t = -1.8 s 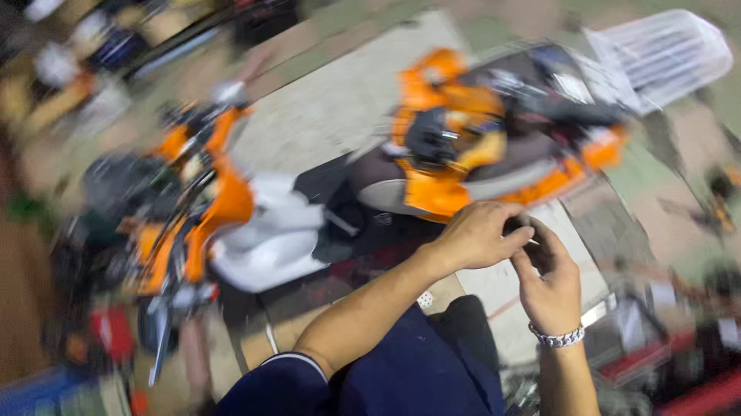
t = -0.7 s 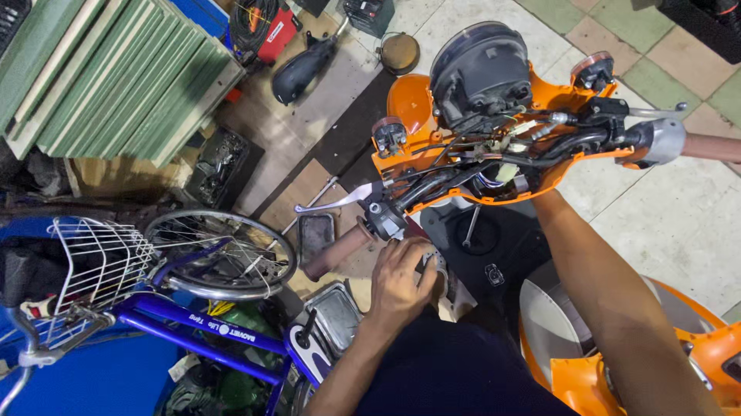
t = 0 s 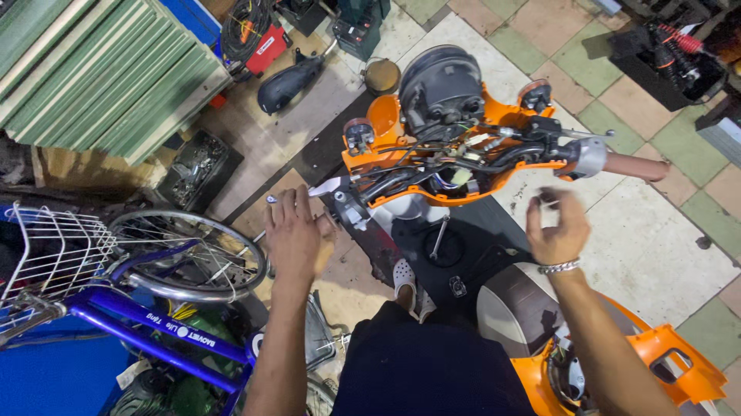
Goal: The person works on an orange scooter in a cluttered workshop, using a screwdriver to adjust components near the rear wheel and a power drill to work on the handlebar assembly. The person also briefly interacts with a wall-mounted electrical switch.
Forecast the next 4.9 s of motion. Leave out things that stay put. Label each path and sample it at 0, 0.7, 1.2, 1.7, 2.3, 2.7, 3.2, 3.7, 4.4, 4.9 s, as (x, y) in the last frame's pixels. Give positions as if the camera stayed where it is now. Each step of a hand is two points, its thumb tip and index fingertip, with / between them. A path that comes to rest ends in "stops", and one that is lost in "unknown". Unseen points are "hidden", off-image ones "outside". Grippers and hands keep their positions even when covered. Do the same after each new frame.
left hand: (330, 216)/(301, 184) (321, 219)/(306, 211) (322, 220)/(308, 212) (327, 218)/(310, 203) (331, 223)/(309, 198) (327, 216)/(312, 211) (326, 219)/(311, 214) (326, 220)/(311, 212) (328, 221)/(309, 189) (326, 223)/(310, 190)
right hand: (530, 199)/(543, 187) (559, 191)/(598, 150) (559, 192)/(597, 149) (562, 185)/(606, 148) (452, 176)/(463, 154) (561, 195)/(625, 159) (558, 190)/(596, 152) (559, 188)/(604, 154) (591, 171)/(594, 147) (591, 168)/(592, 141)

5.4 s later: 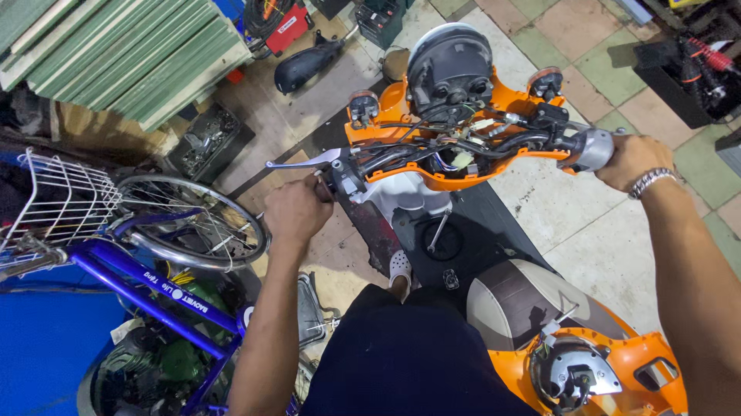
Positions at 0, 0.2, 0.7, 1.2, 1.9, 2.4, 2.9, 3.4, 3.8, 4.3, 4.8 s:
left hand: (323, 190)/(315, 190) (322, 187)/(315, 188) (326, 192)/(316, 187) (323, 195)/(316, 189) (321, 189)/(315, 183) (322, 192)/(304, 154) (323, 190)/(306, 156) (322, 188)/(307, 156) (321, 188)/(306, 174) (322, 187)/(303, 175) (323, 190)/(300, 153)
right hand: (598, 168)/(602, 147) (596, 154)/(603, 143) (591, 171)/(623, 140) (492, 172)/(493, 165) (480, 132)/(467, 124) (477, 141)/(483, 121) (471, 139)/(482, 117) (481, 157)/(493, 142) (553, 179)/(610, 159) (566, 181)/(612, 151) (535, 182)/(568, 172)

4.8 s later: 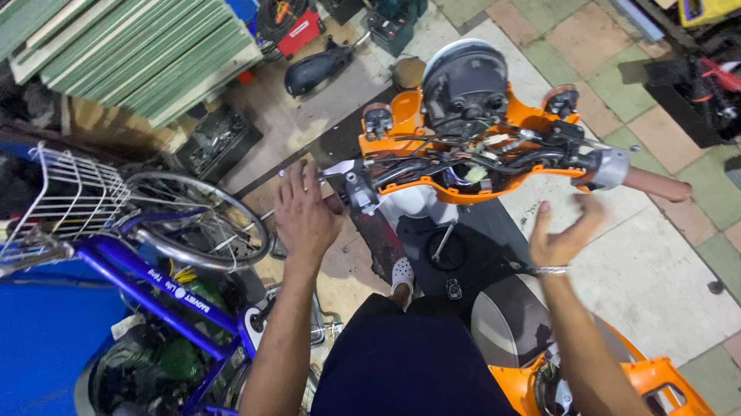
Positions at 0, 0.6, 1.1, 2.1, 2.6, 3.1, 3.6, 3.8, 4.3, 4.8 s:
left hand: (334, 201)/(314, 163) (332, 202)/(324, 194) (333, 203)/(317, 166) (322, 228)/(332, 221) (316, 236)/(325, 240) (317, 235)/(327, 240) (316, 238)/(326, 242) (316, 239)/(326, 242) (316, 240)/(327, 242) (323, 262)/(337, 258)
right hand: (547, 200)/(581, 192) (488, 151)/(475, 156) (477, 182)/(463, 190) (337, 203)/(329, 196) (327, 204)/(331, 197) (325, 206)/(332, 199) (324, 206)/(334, 198) (324, 205)/(335, 197) (323, 204)/(336, 196) (436, 244)/(431, 239)

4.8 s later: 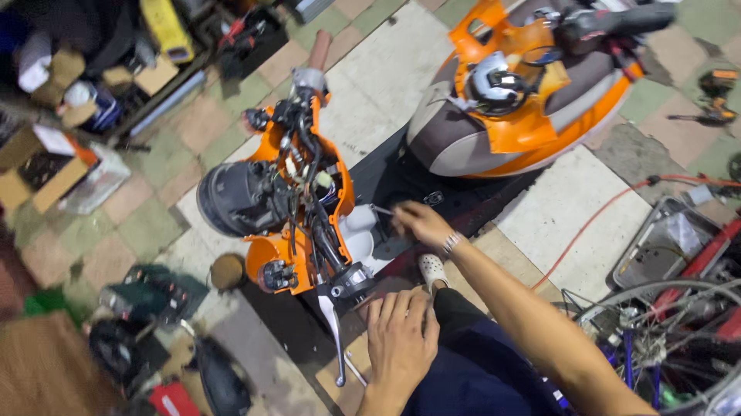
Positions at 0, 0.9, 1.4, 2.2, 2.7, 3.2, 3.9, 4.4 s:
left hand: (431, 312)/(424, 297) (429, 300)/(420, 285) (425, 356)/(423, 344) (428, 352)/(428, 341) stops
right hand: (396, 213)/(391, 219) (330, 154)/(326, 158) (405, 319)/(385, 313) (398, 312)/(380, 305) (399, 310)/(382, 306) (397, 313)/(381, 306) (395, 316)/(380, 312) (392, 317)/(379, 315)

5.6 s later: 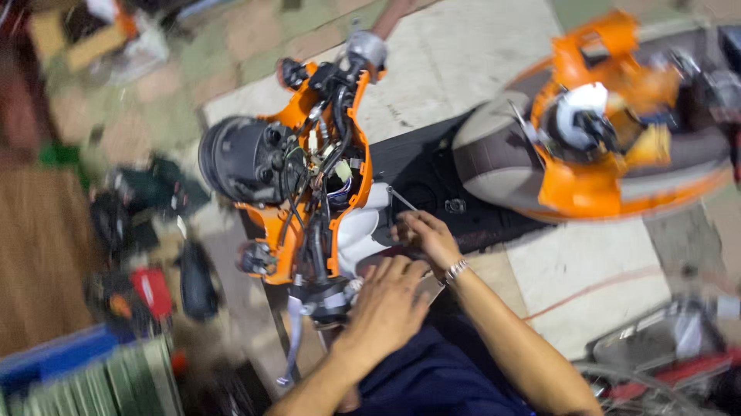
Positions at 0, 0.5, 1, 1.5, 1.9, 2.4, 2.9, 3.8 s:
silver scooter brake lever: (294, 341) (294, 341) (311, 325) (297, 329) (303, 325) (310, 319) hidden hidden
left hand: (427, 297)/(422, 269) (460, 258)/(436, 242) (346, 334)/(308, 356) (346, 348)/(291, 354) (348, 336)/(294, 349) (407, 310)/(385, 306) (600, 232)/(599, 223) outside
right hand: (412, 216)/(403, 217) (352, 129)/(336, 140) (376, 172)/(372, 168) (359, 154)/(354, 122) (343, 126)/(337, 109) (389, 139)/(397, 133) (625, 251)/(617, 248) outside

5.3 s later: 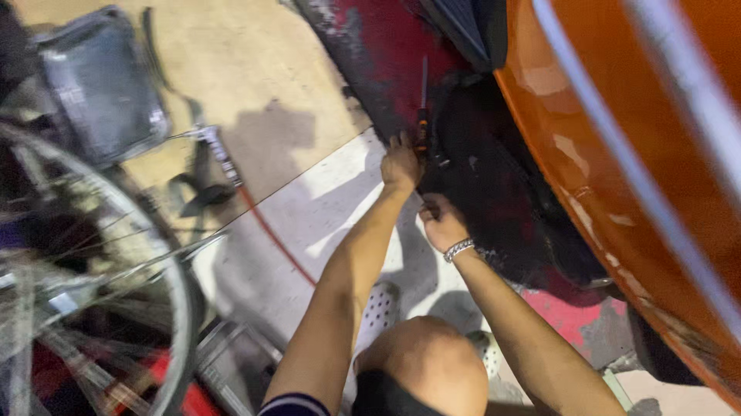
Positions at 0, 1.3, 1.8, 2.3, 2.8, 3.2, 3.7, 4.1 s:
orange and black screwdriver: (423, 121) (625, 344) (650, 328) (686, 334) (704, 337) (684, 328) (681, 320) (642, 298)
left hand: (422, 157)/(402, 134) (627, 318)/(610, 324) (647, 291)/(637, 292) (564, 198)/(569, 190) (553, 182)/(555, 172) (552, 185)/(559, 181) (557, 185)/(561, 180) (559, 192)/(564, 184)
right hand: (424, 209)/(427, 198) (635, 375)/(638, 348) (667, 362)/(669, 346) (678, 351)/(685, 339) (689, 349)/(704, 339) (674, 341)/(688, 331) (668, 328)/(679, 320) (634, 307)/(652, 296)

